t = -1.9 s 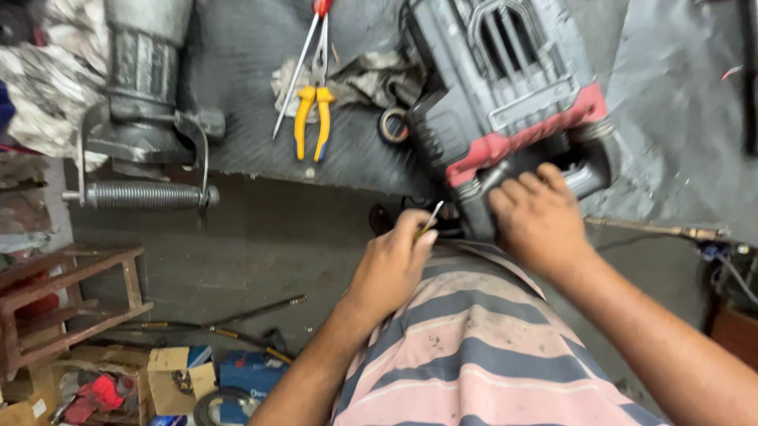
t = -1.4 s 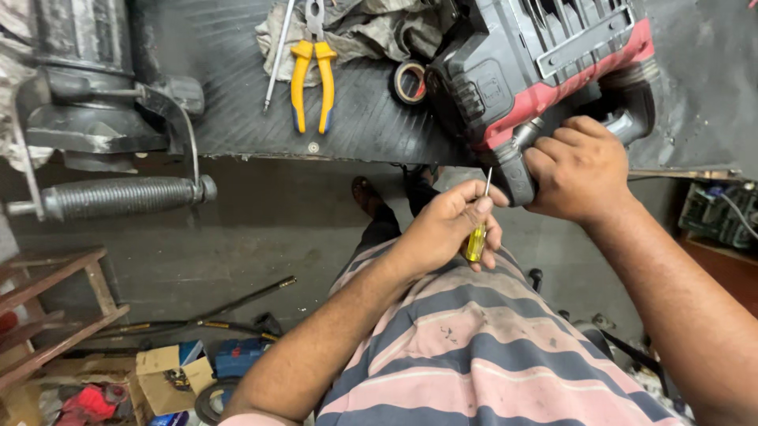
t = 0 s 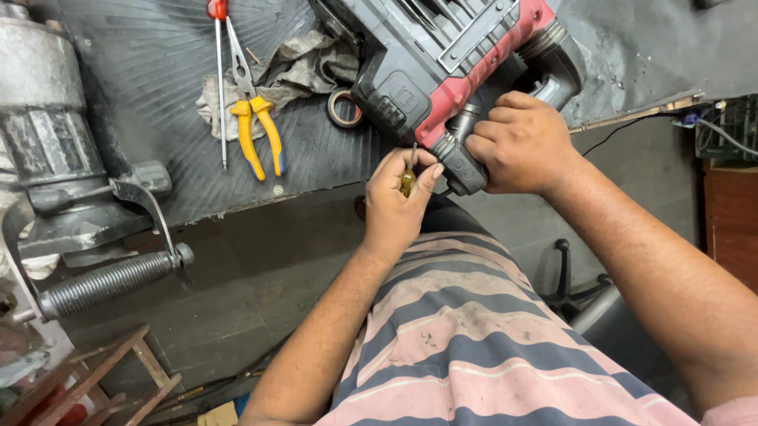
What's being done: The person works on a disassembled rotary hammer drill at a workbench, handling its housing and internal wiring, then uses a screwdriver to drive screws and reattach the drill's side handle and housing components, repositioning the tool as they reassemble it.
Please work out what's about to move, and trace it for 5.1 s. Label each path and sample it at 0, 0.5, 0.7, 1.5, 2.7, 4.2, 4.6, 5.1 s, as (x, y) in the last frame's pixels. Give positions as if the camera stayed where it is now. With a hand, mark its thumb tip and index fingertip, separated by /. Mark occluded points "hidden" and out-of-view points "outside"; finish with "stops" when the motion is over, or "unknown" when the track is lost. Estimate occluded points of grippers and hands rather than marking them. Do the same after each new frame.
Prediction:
grey and red rotary hammer drill: (450, 47) (447, 53) (444, 55) (453, 68) (451, 20) (466, 37) (454, 28) (447, 31)
small yellow screwdriver: (409, 176) (400, 178) (399, 181) (397, 191) (429, 169) (433, 167) (416, 203) (398, 183)
left hand: (438, 167)/(431, 164) (444, 175)/(429, 166) (439, 176)/(425, 171) (432, 178)/(422, 175) (453, 162)/(434, 152) (458, 161)/(436, 138) (452, 166)/(422, 164) (430, 156)/(428, 160)
right hand: (486, 166)/(489, 154) (480, 166)/(486, 157) (476, 161)/(484, 157) (485, 175)/(446, 136) (487, 177)/(441, 140) (494, 184)/(449, 137) (493, 183)/(456, 124) (485, 167)/(450, 128)

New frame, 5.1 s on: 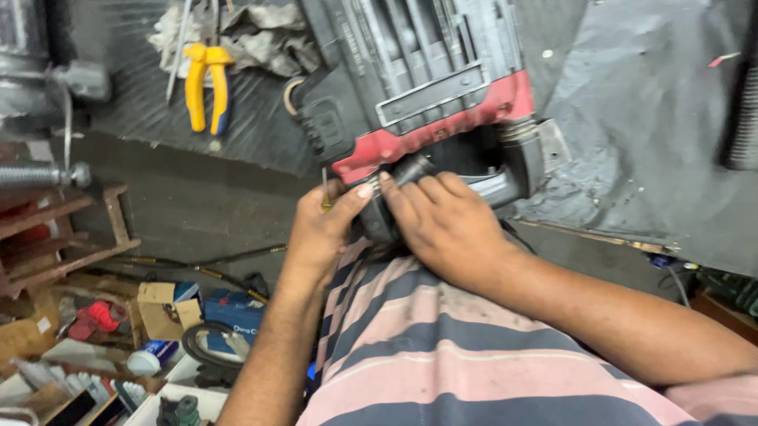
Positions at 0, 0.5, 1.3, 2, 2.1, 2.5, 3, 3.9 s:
grey and red rotary hammer drill: (420, 77) (416, 64) (414, 70) (414, 70) (414, 70) (409, 60) (408, 44) (487, 63)
small yellow screwdriver: (326, 198) (331, 188) (341, 211) (361, 200) (365, 200) hidden hidden (150, 166)
steel socket: (413, 169) (413, 169) (413, 169) (413, 169) (413, 169) (413, 169) (309, 195) (90, 75)
left hand: (366, 188)/(371, 186) (377, 192)/(377, 172) (359, 212)/(363, 196) (369, 209)/(365, 199) (371, 209)/(365, 199) (375, 202)/(368, 195) (305, 197)/(307, 177) (161, 133)/(138, 102)
right hand: (406, 226)/(387, 174) (449, 212)/(438, 177) (448, 228)/(453, 216) (405, 246)/(412, 238) (422, 251)/(424, 235) (419, 198)/(433, 198) (414, 215)/(416, 203) (455, 236)/(462, 238)

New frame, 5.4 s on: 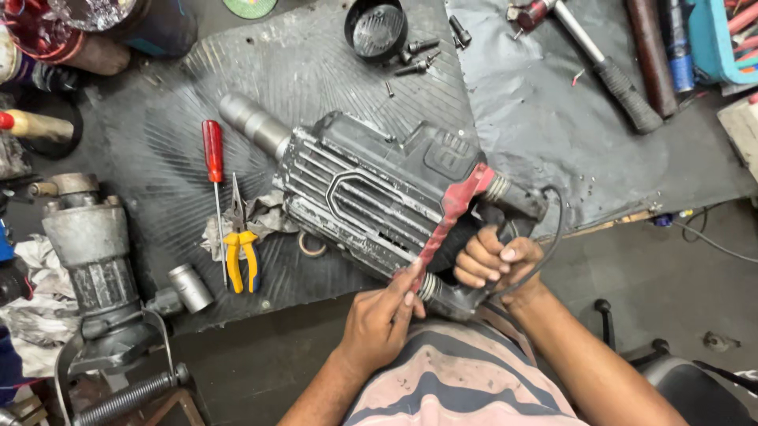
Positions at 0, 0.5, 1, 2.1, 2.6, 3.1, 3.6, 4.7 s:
grey and red rotary hammer drill: (385, 195) (365, 201) (363, 195) (375, 206) (375, 203) (386, 186) (379, 185) (344, 174)
small yellow screwdriver: hidden hidden hidden (377, 333) (322, 313) (298, 265) (268, 238) (268, 238)
long red-handled screwdriver: (217, 189) (217, 189) (217, 189) (217, 189) (217, 189) (217, 189) (214, 142) (608, 139)
left hand: (410, 293)/(417, 260) (390, 296)/(394, 266) (479, 256)/(477, 234) (393, 338)/(376, 338) (329, 327)/(327, 280) (304, 278)/(293, 266) (218, 133)/(181, 125) (658, 163)/(719, 115)
right hand: (512, 255)/(514, 259) (499, 257)/(506, 263) (488, 252)/(473, 249) (484, 259)/(486, 270) (482, 237)/(486, 259) (477, 208)/(488, 230) (476, 195)/(487, 216) (475, 195)/(479, 217)

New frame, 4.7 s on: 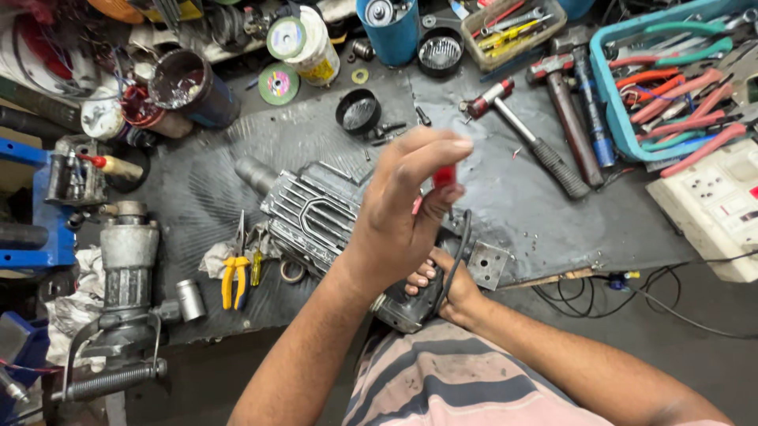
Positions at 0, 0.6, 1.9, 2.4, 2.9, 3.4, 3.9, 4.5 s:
grey and red rotary hammer drill: (326, 219) (336, 225) (325, 217) (331, 225) (329, 219) (332, 221) (326, 220) (340, 223)
long red-handled screwdriver: (444, 178) (469, 131) (468, 165) (461, 136) (463, 141) (464, 146) (438, 154) hidden
left hand: (456, 189)/(452, 153) (500, 121)/(484, 111) (502, 111)/(507, 146) (499, 110)/(494, 120) (483, 158)/(478, 169) (493, 132)/(503, 134) (475, 139)/(479, 152) (507, 151)/(501, 174)
right hand: (427, 242)/(431, 262) (424, 240)/(423, 253) (422, 244)/(430, 263) (426, 249)/(428, 263) (426, 247)/(430, 262) (425, 245)/(429, 262) (424, 245)/(420, 255) (430, 247)/(412, 249)

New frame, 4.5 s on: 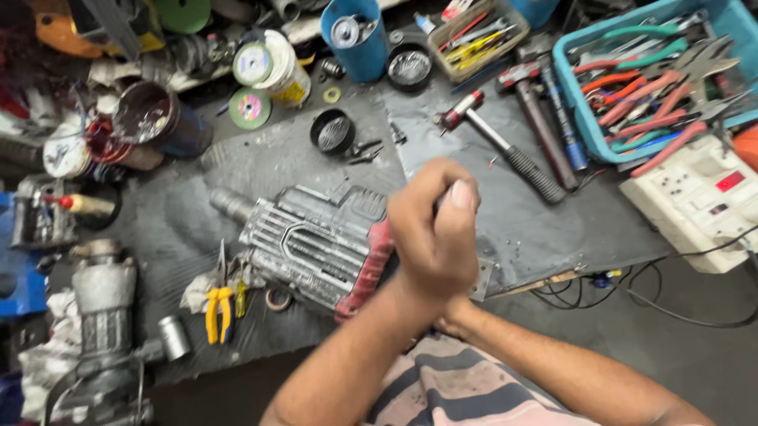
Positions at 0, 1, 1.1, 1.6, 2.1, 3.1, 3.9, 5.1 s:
grey and red rotary hammer drill: (322, 246) (322, 249) (317, 246) (345, 251) (329, 261) (312, 249) (342, 259) (342, 259)
long red-handled screwdriver: hidden hidden hidden hidden hidden (455, 355) (317, 342) (267, 373)
left hand: (474, 179)/(472, 199) (435, 169)/(452, 167) (426, 164)/(445, 170) (447, 281)/(469, 287) (496, 256)/(486, 276) (532, 381)/(527, 344) (340, 356)/(332, 278) (293, 357)/(283, 331)
right hand: (414, 262)/(397, 266) (419, 257)/(400, 262) (424, 252)/(400, 260) (449, 297)/(441, 299) (433, 294)/(431, 304) (432, 295)/(428, 303) (479, 317)/(485, 289) (394, 164)/(384, 155)

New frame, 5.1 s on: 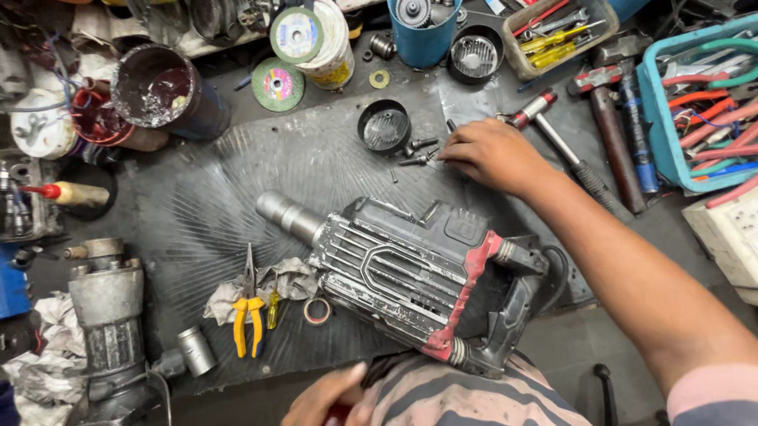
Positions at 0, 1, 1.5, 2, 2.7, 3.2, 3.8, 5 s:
grey and red rotary hammer drill: (403, 275) (403, 275) (403, 275) (403, 275) (416, 280) (414, 274) (412, 278) (437, 305)
long red-handled screwdriver: (339, 413) (300, 424) outside outside outside outside outside outside
small dark screw: (434, 154) (499, 363) (487, 377) (479, 376) hidden hidden hidden hidden
left hand: (361, 391)/(353, 367) (327, 411)/(320, 391) outside (347, 416)/(339, 401) outside outside outside outside
right hand: (452, 170)/(443, 158) (510, 366)/(508, 357) (492, 384)/(493, 380) (481, 387)/(486, 383) (481, 385)/(493, 369) (477, 377)/(490, 365) (475, 375)/(489, 364) (475, 412)/(481, 402)

